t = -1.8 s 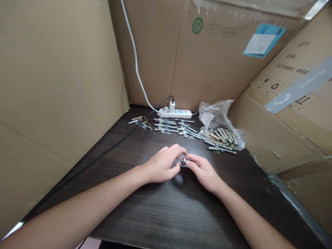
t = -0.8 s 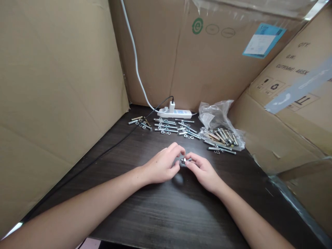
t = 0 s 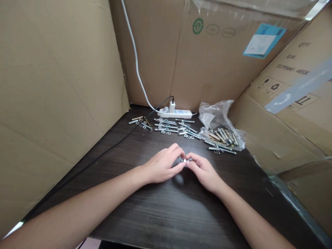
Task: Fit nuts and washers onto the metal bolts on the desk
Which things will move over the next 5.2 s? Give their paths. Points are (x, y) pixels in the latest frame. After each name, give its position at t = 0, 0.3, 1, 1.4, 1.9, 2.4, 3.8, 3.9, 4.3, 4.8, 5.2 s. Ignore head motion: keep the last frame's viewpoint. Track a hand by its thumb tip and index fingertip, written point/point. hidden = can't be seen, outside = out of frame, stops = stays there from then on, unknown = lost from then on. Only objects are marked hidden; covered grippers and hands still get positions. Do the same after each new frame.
silver expansion bolt: (189, 161) (189, 162) (190, 163) (190, 163) (190, 163) (190, 163) (185, 152) (199, 143) (232, 134) (232, 140) hidden
silver hex nut: (184, 161) (184, 162) (184, 163) (184, 162) (183, 163) (185, 163) (181, 149) (195, 139) (231, 131) hidden hidden
left hand: (185, 164)/(185, 161) (183, 166)/(185, 161) (180, 166)/(186, 164) (184, 162)/(181, 165) (179, 161)/(184, 160) (185, 163)/(183, 164) (177, 155)/(178, 151) (176, 155)/(178, 152) (175, 158)/(177, 158) stops
right hand: (186, 162)/(185, 166) (185, 162)/(184, 166) (184, 165)/(184, 166) (184, 164)/(186, 167) (185, 164)/(185, 166) (185, 163)/(186, 166) (190, 156)/(188, 156) (201, 148)/(200, 148) (232, 136)/(232, 137) (232, 143)/(232, 145) (235, 155)/(232, 153)

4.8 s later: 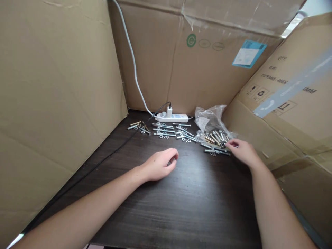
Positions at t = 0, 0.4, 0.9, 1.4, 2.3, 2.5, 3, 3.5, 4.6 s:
silver expansion bolt: (215, 151) (215, 151) (215, 151) (210, 151) (178, 153) (177, 154) (180, 150) (185, 152) (172, 151)
left hand: (175, 162)/(177, 162) (176, 163)/(178, 164) (175, 163)/(178, 164) (176, 164)/(178, 165) (168, 154)/(172, 148) (167, 154)/(168, 153) (172, 154)/(171, 153) (178, 158)/(176, 158) (175, 154)/(176, 150)
right hand: (227, 145)/(227, 147) (231, 157)/(228, 155) (231, 157)/(229, 156) (222, 153)/(221, 153) (190, 156)/(188, 156) (187, 156)/(185, 156) (189, 151)/(187, 149) (195, 149)/(189, 142) (188, 161)/(188, 162)

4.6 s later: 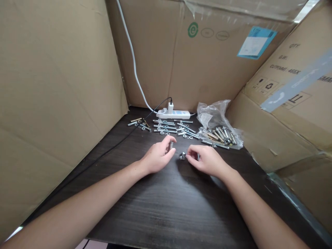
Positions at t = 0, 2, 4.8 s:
silver expansion bolt: (171, 146) (170, 153) (170, 147)
left hand: (175, 150)/(176, 146) (175, 153)/(175, 152) (173, 144)/(167, 144)

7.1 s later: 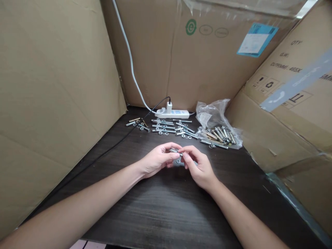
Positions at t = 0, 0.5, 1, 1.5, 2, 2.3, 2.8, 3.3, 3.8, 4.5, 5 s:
silver expansion bolt: (175, 151) (175, 153) (172, 150) (169, 147) (172, 155) (173, 156) (172, 154) (172, 153) (171, 151) stops
left hand: (182, 156)/(183, 152) (180, 161)/(179, 156) (177, 156)/(177, 153) (174, 153)/(173, 150) (172, 162)/(179, 161) (173, 161)/(180, 161) (171, 160)/(179, 157) (172, 161)/(179, 161) (172, 159)/(178, 158) (172, 159)/(178, 157) (172, 157)/(176, 155)
right hand: (184, 155)/(179, 154) (181, 157)/(176, 155) (185, 154)/(179, 152) (181, 164)/(179, 163) (182, 168)/(179, 166) (182, 172)/(181, 170) (183, 170)/(179, 167) (186, 171)/(183, 168) (180, 162)/(182, 162) (177, 160)/(179, 158) (176, 158)/(177, 153)

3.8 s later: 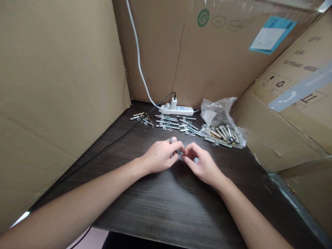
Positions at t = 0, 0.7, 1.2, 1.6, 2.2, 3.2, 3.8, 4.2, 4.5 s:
left hand: (176, 154)/(182, 153) (176, 154)/(182, 152) (176, 152)/(180, 150) (176, 152)/(180, 151) (178, 156)/(184, 153) (177, 155)/(184, 153) (178, 155)/(183, 137) (181, 156)/(185, 148) (182, 154)/(185, 153)
right hand: (184, 158)/(186, 157) (181, 155)/(183, 153) (181, 153)/(182, 148) (180, 154)/(181, 149) (181, 152)/(182, 152) (180, 154)/(179, 159) (180, 154)/(180, 158) (182, 151)/(182, 158) (184, 150)/(184, 157)

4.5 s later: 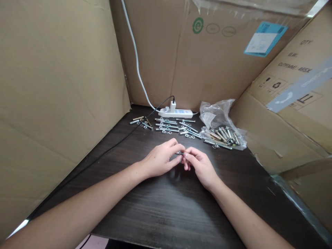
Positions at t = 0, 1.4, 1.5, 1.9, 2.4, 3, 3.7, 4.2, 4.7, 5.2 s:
right hand: (184, 153)/(184, 160) (183, 157)/(183, 155) (184, 157)/(183, 156) (184, 158)/(181, 152) (184, 154)/(187, 165) (188, 153)/(189, 168) (185, 157)/(183, 155) (185, 154)/(186, 164) (184, 156)/(184, 162) (184, 157)/(183, 160)

